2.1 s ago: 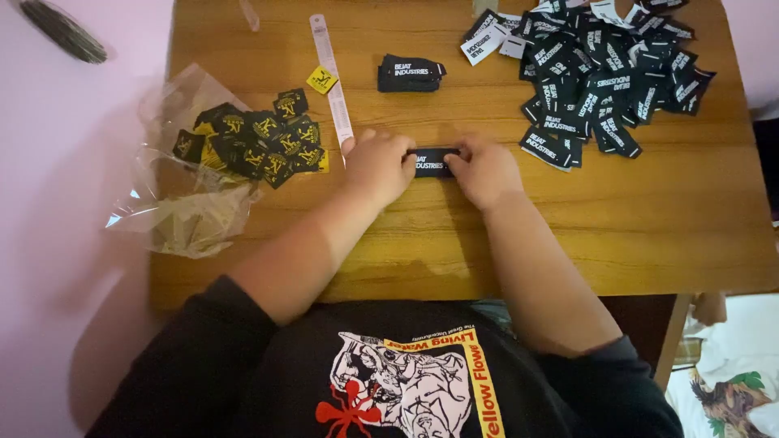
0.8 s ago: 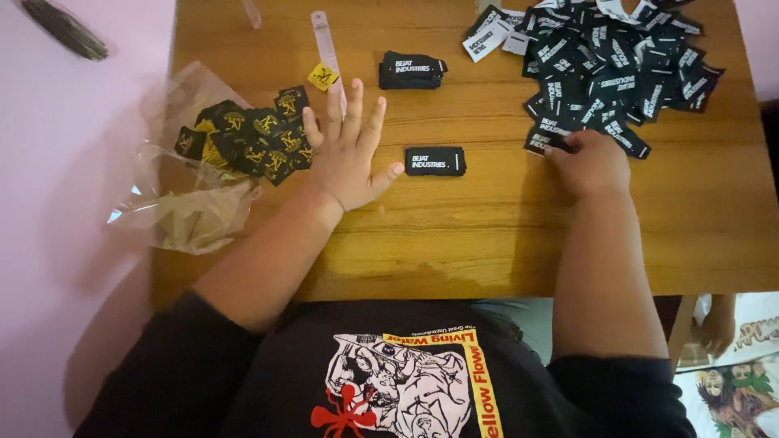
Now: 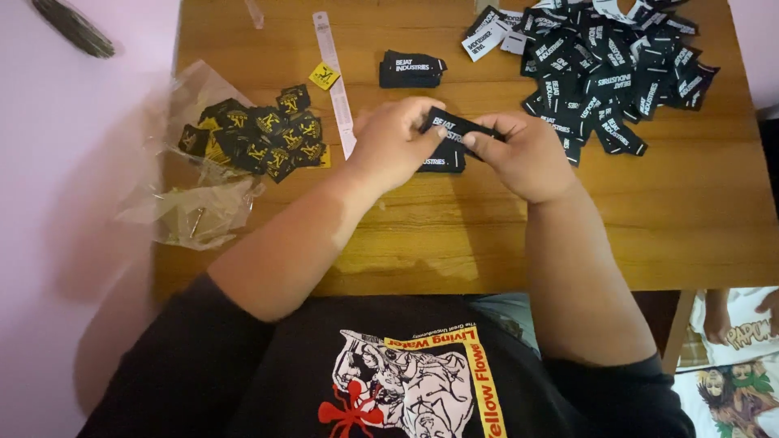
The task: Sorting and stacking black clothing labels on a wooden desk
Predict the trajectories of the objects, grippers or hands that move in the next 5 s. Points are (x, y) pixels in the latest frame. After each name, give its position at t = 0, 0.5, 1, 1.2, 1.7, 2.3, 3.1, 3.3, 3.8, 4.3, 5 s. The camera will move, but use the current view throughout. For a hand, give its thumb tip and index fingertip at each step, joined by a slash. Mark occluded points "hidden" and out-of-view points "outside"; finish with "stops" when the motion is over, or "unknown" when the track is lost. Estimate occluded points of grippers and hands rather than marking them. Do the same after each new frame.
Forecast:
black clothing label: (459, 129) (436, 156) (433, 157) (431, 157) (434, 157) (434, 157) (434, 157) (434, 157) (434, 157) (434, 157) hidden
black clothing label with white back: (547, 145) (547, 145) (547, 145) (547, 145) (549, 141) (600, 120) (442, 217) (431, 215) (423, 213) (438, 191) (438, 157)
left hand: (443, 130)/(447, 103) (420, 160)/(423, 146) (431, 203)/(424, 143) (434, 207)/(423, 142) (428, 193)/(412, 115) (410, 206)/(405, 150) (437, 231)/(440, 195) (415, 200)/(417, 206) (417, 211)/(418, 205) (429, 202)/(424, 172) (423, 152)/(413, 136)
right hand: (468, 144)/(469, 132) (446, 157)/(454, 147) (425, 183)/(431, 146) (425, 186)/(438, 141) (545, 152)/(566, 134) (602, 119)/(599, 119) (440, 214)/(434, 193) (433, 228)/(431, 210) (425, 214)/(425, 188) (447, 172)/(450, 173) (454, 160)/(463, 155)

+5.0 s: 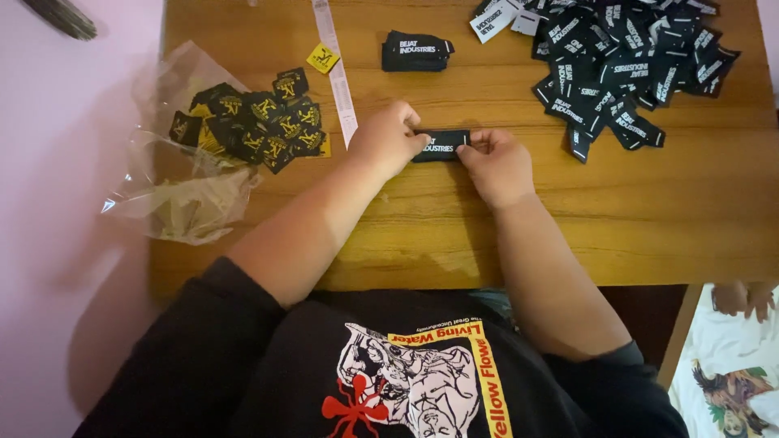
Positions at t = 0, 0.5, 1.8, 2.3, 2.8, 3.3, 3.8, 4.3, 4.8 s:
black clothing label: (579, 141) (579, 141) hidden hidden (567, 170) (540, 145) (447, 194) (457, 168) (445, 165)
left hand: (426, 140)/(416, 123) (432, 191)/(440, 135) (428, 230)/(425, 187) (426, 226)/(423, 181) (427, 200)/(428, 152) (441, 193)/(452, 177) (428, 179)/(433, 169) (432, 167)/(432, 159) (430, 171)/(429, 136)
right hand: (458, 148)/(468, 142) (429, 192)/(433, 147) (490, 264)/(482, 213) (502, 183)/(518, 163) (560, 167)/(561, 162) (537, 158)/(539, 154) (473, 196)/(457, 187) (475, 172)/(486, 166) (455, 178)/(469, 150)

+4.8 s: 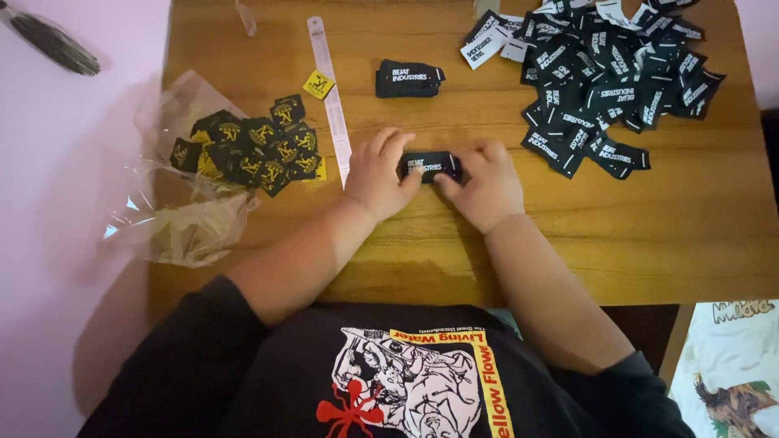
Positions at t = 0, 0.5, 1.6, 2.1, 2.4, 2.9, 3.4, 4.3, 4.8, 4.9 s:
black clothing label: (550, 152) (550, 152) (471, 168) (437, 155) (431, 168) (433, 170) (429, 173) (436, 171) stops
black clothing label: hidden hidden hidden (573, 156) (573, 156) (573, 156) (573, 156) (569, 150) (439, 217) (439, 210)
left hand: (416, 171)/(414, 136) (437, 216)/(433, 159) (438, 200)/(430, 131) (412, 159)/(408, 170) (413, 172)/(401, 170) (431, 226)/(427, 164) (422, 192)/(422, 147) (421, 192)/(415, 149) (413, 179)/(439, 151) (433, 191)/(437, 156)
right hand: (442, 179)/(455, 151) (429, 215)/(436, 160) (490, 177)/(484, 159) (456, 155)/(470, 143) (447, 164)/(457, 148) (427, 208)/(439, 159) (439, 195)/(431, 146) (551, 164)/(561, 160) (464, 211)/(457, 195) (455, 206)/(444, 194)

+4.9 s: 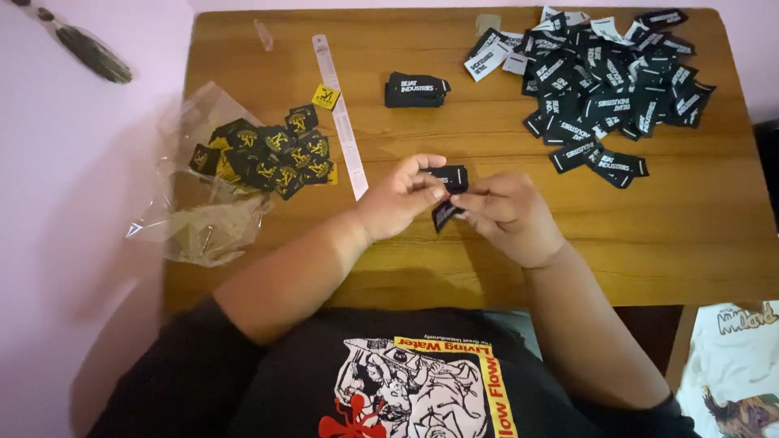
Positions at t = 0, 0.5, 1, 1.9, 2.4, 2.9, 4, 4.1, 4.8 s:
black clothing label: (447, 212) (443, 188) (441, 172) (441, 175) (441, 176) (435, 166) (441, 140) stops
black clothing label: (621, 163) (621, 163) (621, 163) (621, 163) (621, 163) (616, 161) (437, 152) (437, 157) (439, 162)
left hand: (440, 195)/(444, 163) (434, 196)/(436, 169) (424, 171)/(421, 156) (435, 215)/(452, 165) (437, 218)/(432, 159) (427, 181)/(425, 153) (417, 151)/(418, 121) (421, 152)/(421, 126) (436, 181)/(431, 150)
right hand: (462, 209)/(452, 197) (467, 202)/(460, 180) (467, 171)/(466, 157) (434, 208)/(433, 169) (464, 183)/(473, 148) (597, 162)/(606, 160) (442, 172)/(435, 155) stops

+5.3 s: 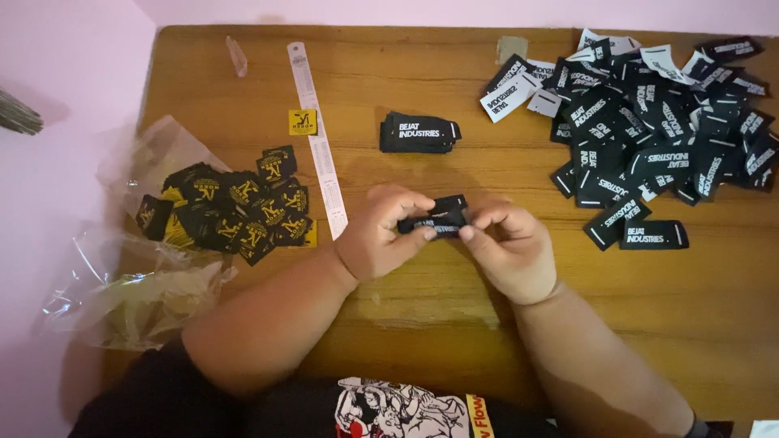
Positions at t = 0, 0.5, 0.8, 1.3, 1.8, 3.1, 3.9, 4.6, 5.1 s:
black clothing label: (435, 225) (437, 215) (446, 219) (443, 217) (461, 214) hidden hidden hidden hidden
black clothing label: hidden hidden hidden hidden (625, 183) (434, 219) (433, 222) (437, 219) (443, 218)
left hand: (431, 229)/(432, 202) (417, 214)/(418, 203) (427, 237)/(439, 203) (431, 241)/(440, 197) (443, 270)/(466, 216) (419, 218)/(421, 203) (433, 245)/(437, 206) (429, 238)/(428, 210) (427, 237)/(428, 199)
right hand: (460, 231)/(474, 230) (455, 227)/(474, 208) (443, 246)/(433, 228) (478, 205)/(473, 205) (595, 199)/(608, 171) (460, 214)/(465, 203) (444, 240)/(437, 200) (443, 238)/(439, 213) (444, 235)/(465, 180)

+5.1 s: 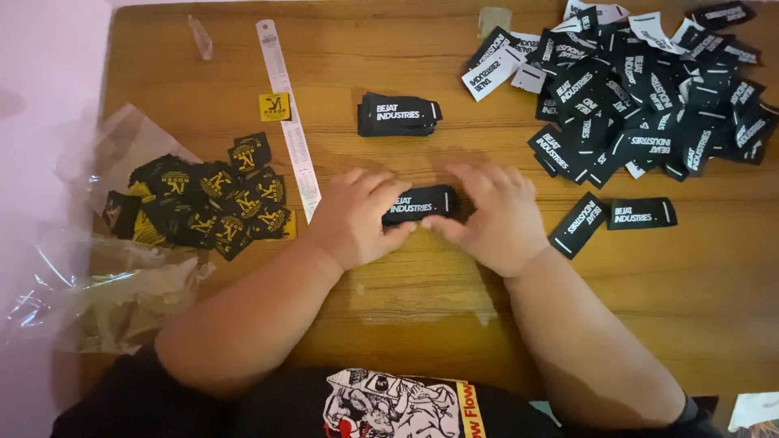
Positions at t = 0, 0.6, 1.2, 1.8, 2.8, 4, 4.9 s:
black clothing label: (556, 155) (556, 155) (559, 151) (418, 220) (415, 205) stops
black clothing label: hidden hidden hidden hidden (593, 156) (604, 151) (449, 229)
left hand: (410, 225)/(409, 185) (410, 225)/(411, 187) (418, 230)/(412, 169) (431, 237)/(427, 198) (410, 231)/(408, 205) (412, 225)/(414, 187) (425, 241)/(416, 176)
right hand: (427, 221)/(447, 164) (434, 209)/(444, 197) (554, 162)/(572, 155) (450, 216)/(441, 218) (434, 225)/(432, 195) (593, 140)/(595, 140) (449, 250)/(438, 216)

